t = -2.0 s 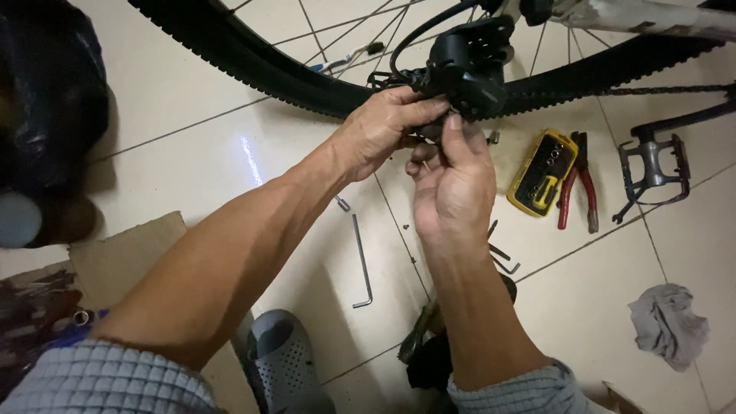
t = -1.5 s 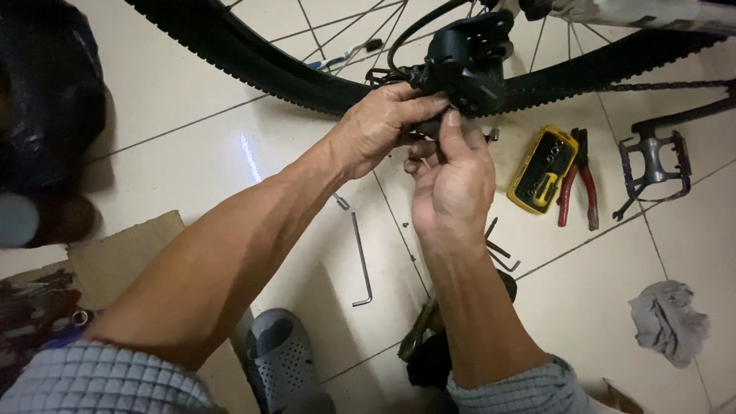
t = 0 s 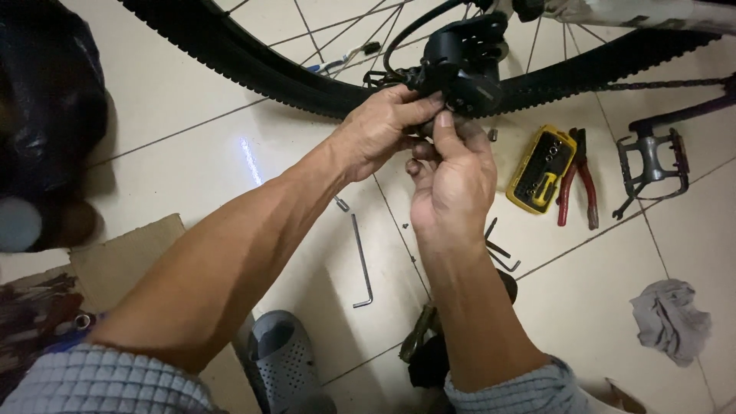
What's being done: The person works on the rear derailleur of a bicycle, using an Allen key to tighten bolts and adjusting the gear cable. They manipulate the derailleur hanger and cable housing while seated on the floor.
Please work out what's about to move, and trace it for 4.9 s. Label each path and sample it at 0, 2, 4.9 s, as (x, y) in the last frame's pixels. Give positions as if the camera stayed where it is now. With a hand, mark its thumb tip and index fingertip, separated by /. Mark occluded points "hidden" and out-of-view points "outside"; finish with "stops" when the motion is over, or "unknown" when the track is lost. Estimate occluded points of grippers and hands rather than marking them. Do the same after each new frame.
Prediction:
black cloth: (430, 361) (467, 321) (583, 291)
right hand: (443, 109)/(451, 119) (498, 314)/(492, 273) (338, 241)/(337, 225)

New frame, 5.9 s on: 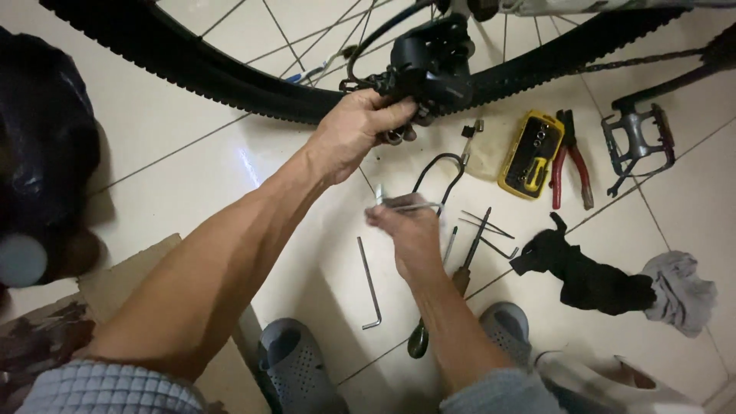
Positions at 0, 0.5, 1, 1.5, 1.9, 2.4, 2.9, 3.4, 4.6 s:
bent silver socket wrench: (405, 206) (451, 177) (457, 165) (444, 148) (424, 136) (422, 132) (406, 138) (372, 142) (388, 133)
left hand: (420, 105)/(420, 105) (419, 110)/(419, 106) (420, 110)/(421, 100) (426, 108)/(421, 105) (426, 109)/(419, 114) (428, 105)/(421, 107) (420, 108)/(416, 112) (412, 118)/(417, 110) (409, 107)/(414, 104)
right hand: (375, 209)/(387, 204) (406, 152)/(421, 154) (410, 136)/(428, 139) (437, 129)/(435, 142) (405, 130)/(437, 137) (407, 135)/(420, 135) (415, 132)/(410, 134) (419, 126)/(412, 132) (390, 158)/(405, 146)

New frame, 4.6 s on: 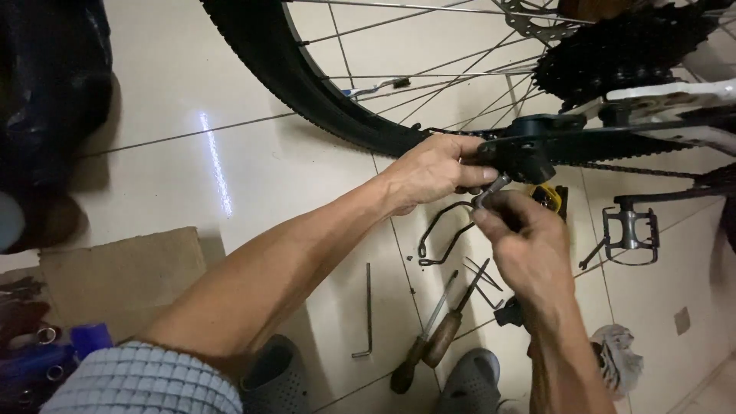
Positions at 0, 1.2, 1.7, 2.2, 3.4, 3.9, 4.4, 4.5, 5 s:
bent silver socket wrench: (485, 195) (489, 193) (481, 195) (491, 219) (490, 197) (485, 191) (498, 193) stops
left hand: (503, 174)/(505, 172) (500, 189)/(503, 167) (482, 178)/(492, 158) (483, 172)/(492, 161) (510, 174)/(506, 174) (518, 177)/(499, 184) (520, 179)/(502, 184) (526, 180)/(507, 183) (511, 181)/(485, 175)
right hand: (467, 213)/(478, 204) (493, 191)/(489, 183) (491, 188)/(486, 180) (489, 196)/(486, 191) (464, 204)/(483, 201) (472, 204)/(478, 195) (484, 199)/(489, 194) stops

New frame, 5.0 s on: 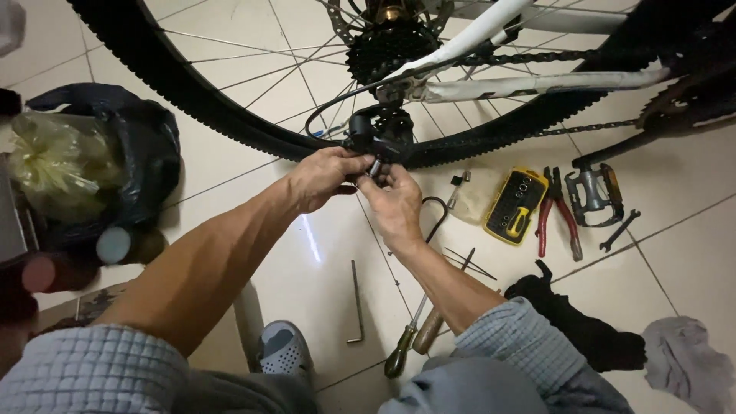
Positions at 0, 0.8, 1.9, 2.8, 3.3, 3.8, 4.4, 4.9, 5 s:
bent silver socket wrench: (376, 171) (378, 174) (401, 195) (366, 187) (364, 184) (361, 198) (346, 217) (327, 209) (327, 210)
black rear derailleur: (381, 133) (378, 134) (381, 135) (384, 139) (381, 138) (370, 142) (368, 142) (377, 137) (378, 137)
left hand: (376, 160)/(373, 162) (376, 160)/(372, 158) (374, 161)/(373, 155) (372, 169)/(377, 161) (374, 178)/(378, 162) (367, 180)/(370, 161) (365, 174)/(368, 160) (369, 167)/(371, 158) (369, 168)/(371, 158)
right hand: (357, 177)/(367, 173) (358, 178)/(364, 165) (387, 200)/(393, 198) (358, 189)/(364, 198) (349, 189)/(359, 196) (364, 210)/(375, 207) (347, 231)/(354, 204) (325, 233)/(321, 214) (328, 235)/(324, 216)

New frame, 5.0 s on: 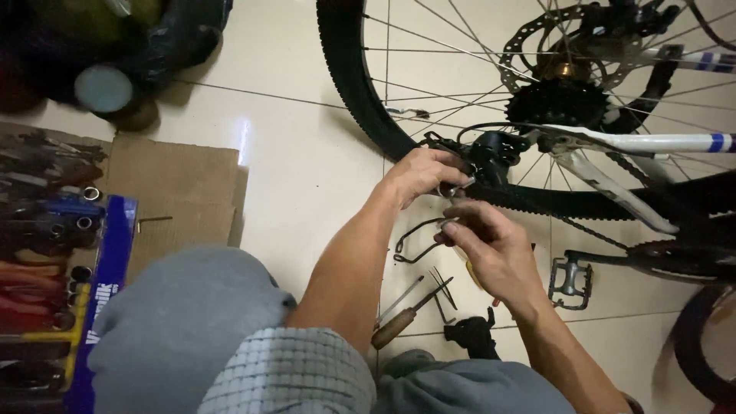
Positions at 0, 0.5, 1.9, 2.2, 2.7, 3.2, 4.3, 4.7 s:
bent silver socket wrench: (453, 205) (444, 207) (414, 189) (423, 178) (425, 186) (442, 188) (434, 184) (452, 185)
right hand: (443, 227)/(442, 207) (437, 232)/(438, 215) (410, 184)/(418, 179) (422, 185)/(435, 183) (439, 181)/(440, 184) (424, 173)/(430, 172) (458, 183)/(449, 180) (462, 182)/(454, 175)

